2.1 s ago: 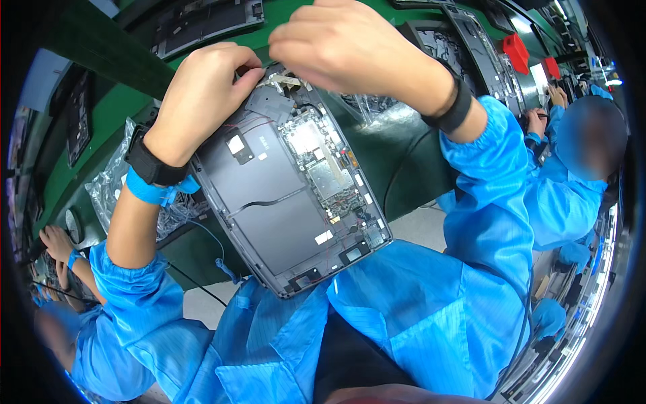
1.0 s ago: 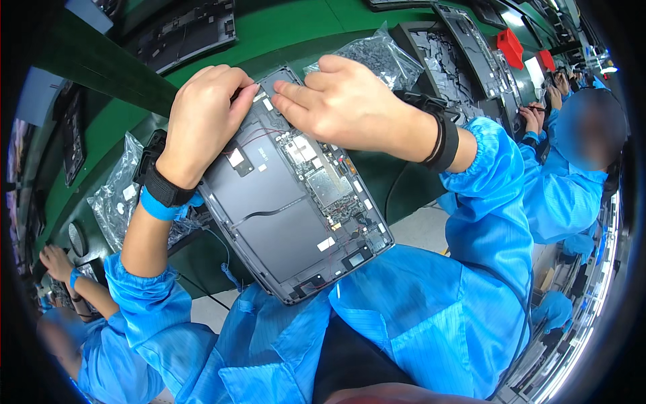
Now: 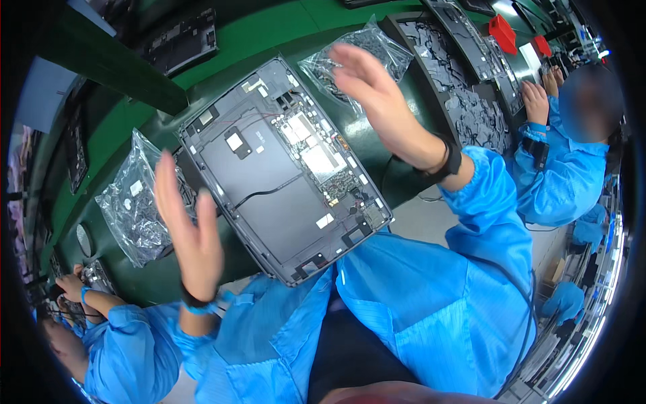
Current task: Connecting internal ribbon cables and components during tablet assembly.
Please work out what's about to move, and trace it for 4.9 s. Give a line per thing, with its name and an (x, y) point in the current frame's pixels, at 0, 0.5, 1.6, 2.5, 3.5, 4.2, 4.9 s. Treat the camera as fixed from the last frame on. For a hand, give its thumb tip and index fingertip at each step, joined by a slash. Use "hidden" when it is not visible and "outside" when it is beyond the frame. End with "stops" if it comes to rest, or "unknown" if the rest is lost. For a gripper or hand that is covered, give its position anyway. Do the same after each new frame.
open gray tablet chassis with circuit board: (285, 172) (270, 177) (228, 26) (215, 44) stops
open gray tablet chassis with loose speaker: hidden hidden (154, 61) (242, 201) (274, 201) (258, 202) (263, 194)
small gray plastic cover plate: (275, 79) (283, 61) hidden hidden hidden hidden hidden
small gray plastic cover plate: hidden hidden hidden (236, 137) hidden (260, 156) (260, 156)
left hand: (203, 198)/(174, 160) (241, 233)/(213, 191) (133, 87)/(129, 86) (165, 215)/(168, 201) (261, 126)/(266, 91) (175, 190)/(172, 182) (181, 195)/(178, 189)
right hand: (336, 90)/(331, 54) (360, 158)/(339, 128) (262, 4)/outside (327, 80)/(328, 77) (326, 62)/(324, 60) (283, 78)/(279, 69) (285, 68)/(277, 60)

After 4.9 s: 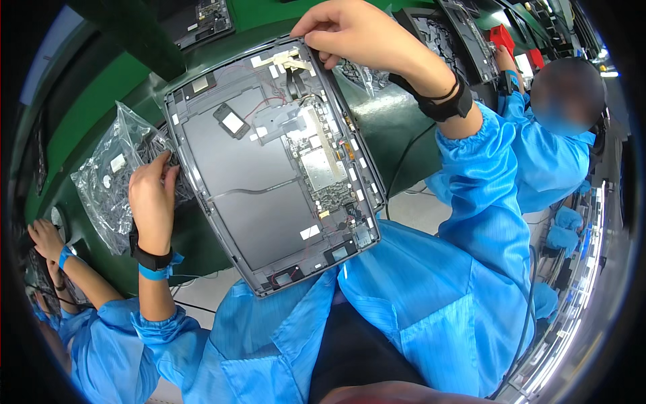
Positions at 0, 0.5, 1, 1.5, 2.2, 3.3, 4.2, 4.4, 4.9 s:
tiny dark button strip: hidden (138, 155) (226, 71) (232, 76) (233, 73) (274, 49) (279, 44) (275, 47) hidden
left hand: (172, 171)/(169, 165) (129, 164)/(125, 151) (209, 67)/(218, 55) (218, 60)/(225, 49) (219, 65)/(218, 42) (262, 56)/(259, 49) (263, 56)/(262, 47) (263, 56)/(259, 50) (269, 136)/(280, 105)
right hand: (307, 41)/(297, 33) (305, 45)/(304, 31) (316, 46)/(304, 36) (303, 49)/(301, 38) (253, 66)/(264, 58) (289, 45)/(289, 38) (295, 45)/(292, 39) (291, 49)/(294, 45) (326, 19)/(325, 18)

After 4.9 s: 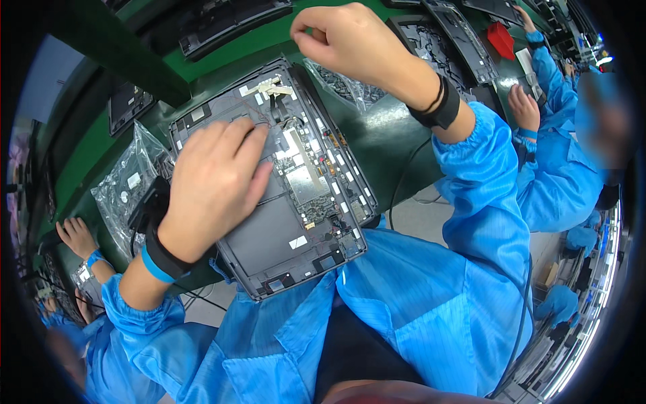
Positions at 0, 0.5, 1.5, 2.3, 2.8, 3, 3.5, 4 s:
small gray plastic cover plate: (266, 139) (274, 129) (269, 93) (266, 101) (273, 107) (274, 96) (270, 95) (268, 95)
left hand: (255, 157)/(261, 130) (238, 149)/(257, 112) (242, 85)/(242, 81) (250, 76)/(250, 71) (259, 74)/(258, 65) (245, 76)/(246, 65) (245, 81)/(246, 72) (242, 84)/(244, 76)
right hand: (297, 43)/(298, 42) (292, 127)/(281, 115) (290, 110)/(295, 105) (292, 129)/(290, 120) (293, 129)/(287, 121) (295, 118)/(293, 109) (292, 104)/(286, 96) (290, 108)/(293, 103)

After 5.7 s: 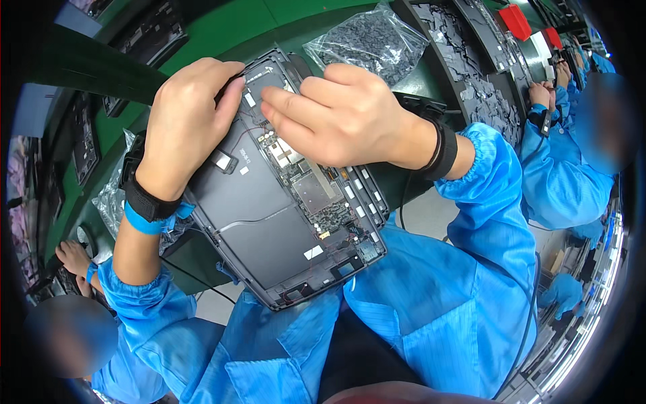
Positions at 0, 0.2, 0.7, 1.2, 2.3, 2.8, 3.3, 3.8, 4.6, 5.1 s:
small gray plastic cover plate: (264, 92) (267, 95) (270, 101) (259, 110) stops
left hand: (237, 80)/(238, 68) (238, 77)/(238, 70) (252, 69)/(250, 56) (231, 78)/(233, 68) (232, 77)/(236, 64) (230, 80)/(230, 62) (225, 67)/(223, 61) (232, 76)/(233, 66) (235, 76)/(230, 69) (245, 67)/(238, 59)
right hand: (295, 121)/(299, 115) (297, 119)/(299, 114) (298, 128)/(298, 119) (276, 76)/(279, 68) (266, 62)/(264, 59) (257, 72)/(258, 63) (252, 55)/(253, 46) (269, 61)/(263, 57) (268, 51)/(276, 46) (289, 62)/(289, 57)

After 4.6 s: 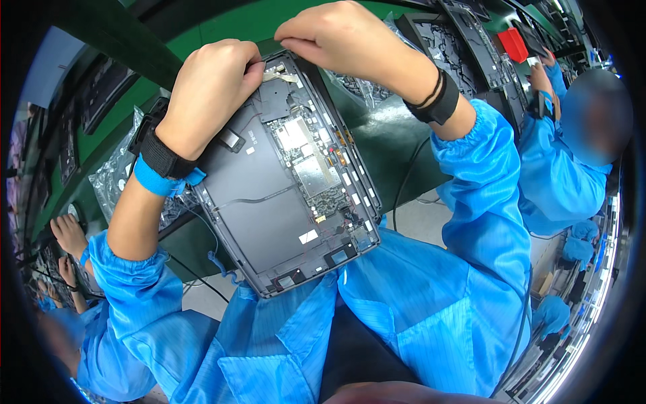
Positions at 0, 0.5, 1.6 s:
small gray plastic cover plate: (274, 99) (274, 99) (272, 74)
left hand: (254, 68)/(250, 61) (265, 60)/(259, 53) (246, 68)/(247, 58)
right hand: (288, 48)/(294, 46) (306, 59)/(307, 54) (305, 96)/(297, 78)

